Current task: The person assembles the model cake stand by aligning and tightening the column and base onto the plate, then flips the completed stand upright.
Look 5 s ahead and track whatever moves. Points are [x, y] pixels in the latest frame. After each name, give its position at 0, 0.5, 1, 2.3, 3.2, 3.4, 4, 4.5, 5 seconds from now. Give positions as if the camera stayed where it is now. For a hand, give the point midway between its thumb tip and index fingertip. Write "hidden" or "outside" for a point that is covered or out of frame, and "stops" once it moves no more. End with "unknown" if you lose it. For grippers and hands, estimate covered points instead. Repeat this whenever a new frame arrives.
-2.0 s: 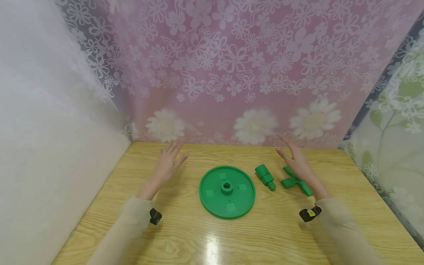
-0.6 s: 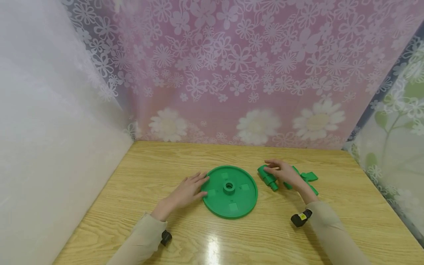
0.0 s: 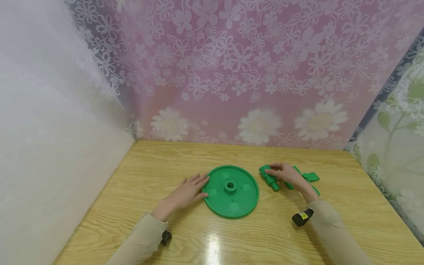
green cylindrical column: [268, 177] [268, 175] [266, 168] [245, 165] [232, 175] [231, 178] stops
right hand: [271, 167] [272, 164] [272, 159] [252, 160] [239, 169] [237, 172] [235, 173] stops

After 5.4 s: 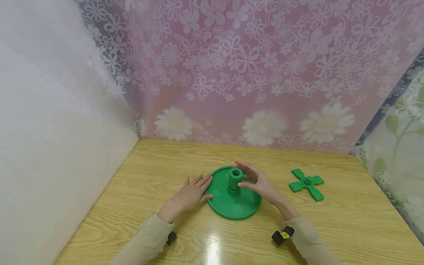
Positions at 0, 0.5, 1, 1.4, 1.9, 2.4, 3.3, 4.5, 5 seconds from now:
right hand: [241, 172] [238, 177] [241, 174] [240, 174] [237, 176] [241, 175] [238, 174] [238, 175] [234, 179]

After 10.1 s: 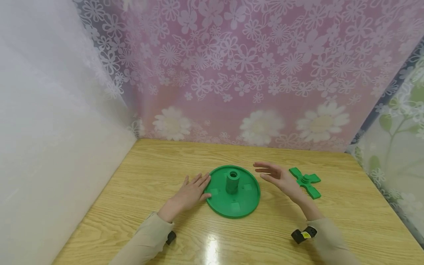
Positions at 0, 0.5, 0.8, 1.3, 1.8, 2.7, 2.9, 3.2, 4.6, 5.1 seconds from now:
green cross-shaped base: [304, 181] [304, 181] [304, 181] [304, 181] [304, 181] [305, 181] [304, 181] [304, 178] [298, 169] [283, 165]
right hand: [262, 169] [301, 161] [315, 161] [318, 172] [317, 184] [317, 189] [317, 187] [317, 186] [315, 175] [302, 168]

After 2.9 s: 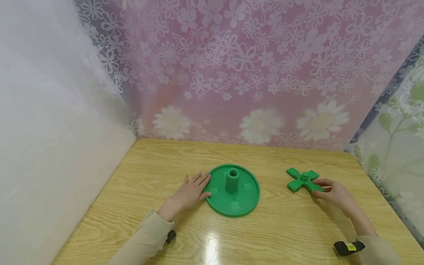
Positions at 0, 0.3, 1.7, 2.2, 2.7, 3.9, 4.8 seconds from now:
green cross-shaped base: [303, 180] [303, 177] [298, 168] [282, 164] [261, 162] [233, 166] [234, 169]
right hand: [316, 186] [317, 185] [315, 174] [302, 167] [281, 166] [253, 170] [252, 178]

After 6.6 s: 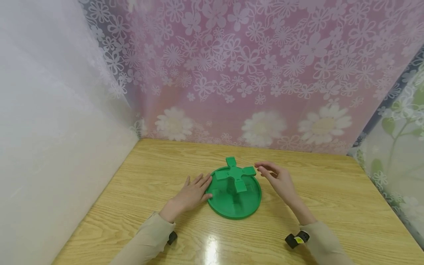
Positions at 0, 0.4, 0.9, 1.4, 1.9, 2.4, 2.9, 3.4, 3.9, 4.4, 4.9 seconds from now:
right hand: [262, 166] [256, 170] [259, 176] [251, 163] [255, 171] [252, 184] [257, 166] [251, 171] [252, 180] stops

